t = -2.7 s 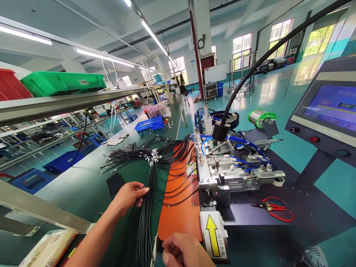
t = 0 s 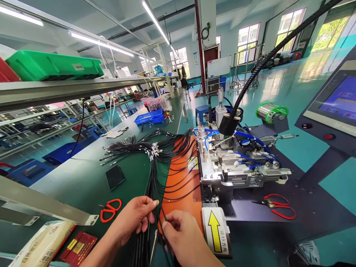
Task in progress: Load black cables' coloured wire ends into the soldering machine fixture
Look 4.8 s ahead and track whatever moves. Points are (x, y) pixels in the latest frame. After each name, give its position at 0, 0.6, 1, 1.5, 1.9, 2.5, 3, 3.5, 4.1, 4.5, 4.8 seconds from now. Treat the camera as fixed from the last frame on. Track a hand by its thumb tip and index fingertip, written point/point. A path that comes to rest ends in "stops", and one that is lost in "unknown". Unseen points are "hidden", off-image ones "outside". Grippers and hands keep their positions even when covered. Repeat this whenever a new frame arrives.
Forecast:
black cable with coloured wire ends: (160, 215) (148, 206) (189, 203) (179, 194) (176, 197) (177, 197) (176, 197) (176, 198) (175, 198) (173, 200) (172, 198)
left hand: (158, 199)/(152, 208) (149, 180)/(143, 189) (186, 200)/(182, 200) (217, 210)/(220, 213) (214, 212)/(215, 216) (214, 211)/(214, 216) (214, 213)/(213, 218) (213, 213)/(214, 218) (214, 213)/(214, 218) (209, 207)/(216, 205) (206, 202)/(214, 200)
right hand: (164, 225)/(161, 231) (160, 236)/(162, 228) (220, 203)/(204, 209) (240, 205)/(230, 206) (234, 210)/(232, 206) (229, 211)/(224, 205) (229, 217)/(224, 210) (229, 204)/(229, 210) (223, 199)/(229, 213) (222, 196)/(224, 208) (221, 193)/(221, 204)

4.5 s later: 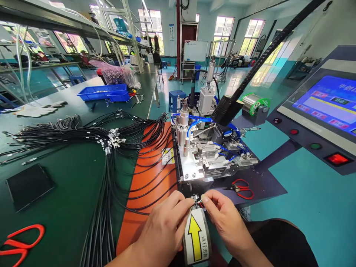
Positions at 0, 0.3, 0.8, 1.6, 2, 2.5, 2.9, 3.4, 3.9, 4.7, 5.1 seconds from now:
left hand: (189, 212)/(196, 207) (184, 206)/(194, 201) (182, 206)/(193, 200) (181, 206)/(192, 201) (180, 206)/(192, 201) (184, 207)/(191, 205) (183, 208)/(191, 205) (185, 207)/(191, 206) (184, 206)/(191, 205) (185, 206)/(191, 206) (184, 206)/(189, 208)
right hand: (203, 195)/(203, 207) (201, 191)/(199, 201) (200, 190)/(199, 201) (200, 191)/(199, 201) (201, 190)/(199, 201) (201, 191)/(199, 202) (203, 193)/(199, 198) (201, 193)/(200, 199) (202, 192)/(200, 198) (201, 195)/(202, 205) (202, 192)/(201, 200)

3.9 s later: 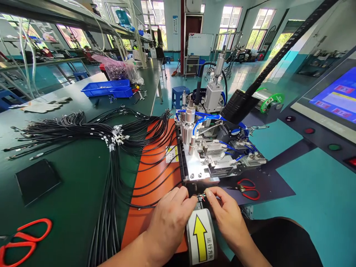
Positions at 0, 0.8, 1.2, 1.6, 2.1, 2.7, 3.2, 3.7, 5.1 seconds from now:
black cable with coloured wire ends: (144, 207) (145, 207) (145, 206) (145, 205) (143, 207) (148, 207) (155, 193) stops
black cable with coloured wire ends: hidden hidden hidden hidden hidden hidden hidden (141, 216) (149, 207)
left hand: (189, 205)/(196, 204) (190, 205)/(195, 205) (189, 205)/(194, 207) (187, 206)/(196, 203) (182, 206)/(188, 207) (180, 220)/(189, 216) (193, 239)/(198, 239) (200, 224)/(205, 218) (199, 215)/(200, 222)
right hand: (207, 192)/(204, 197) (206, 194)/(207, 205) (208, 191)/(206, 199) (205, 189)/(204, 198) (205, 189)/(207, 201) unknown

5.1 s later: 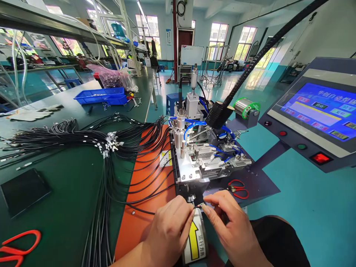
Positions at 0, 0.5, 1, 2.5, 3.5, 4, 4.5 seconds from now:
right hand: (208, 206)/(204, 203) (203, 200)/(202, 212) (210, 211)/(205, 209) (207, 210)/(201, 206) (206, 213)/(202, 215) (201, 214)/(196, 218) (203, 202)/(200, 213)

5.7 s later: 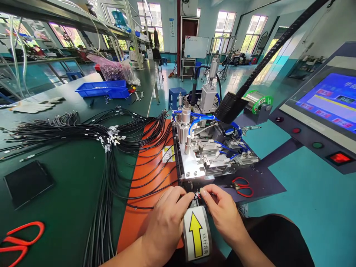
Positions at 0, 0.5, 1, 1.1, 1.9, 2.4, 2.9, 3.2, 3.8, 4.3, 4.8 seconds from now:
left hand: (189, 204)/(196, 198) (189, 204)/(195, 198) (189, 204)/(195, 198) (189, 203)/(195, 197) (186, 203)/(195, 200) (188, 203)/(195, 200) (189, 204)/(197, 200) (190, 202)/(194, 205) (190, 204)/(197, 200) (187, 205)/(195, 198) (183, 203)/(188, 205)
right hand: (202, 189)/(200, 197) (201, 190)/(200, 197) (202, 189)/(200, 197) (201, 189)/(200, 197) (201, 189)/(200, 198) (199, 195)/(200, 205) (204, 192)/(203, 201) (201, 191)/(196, 190) (201, 188)/(201, 197) stops

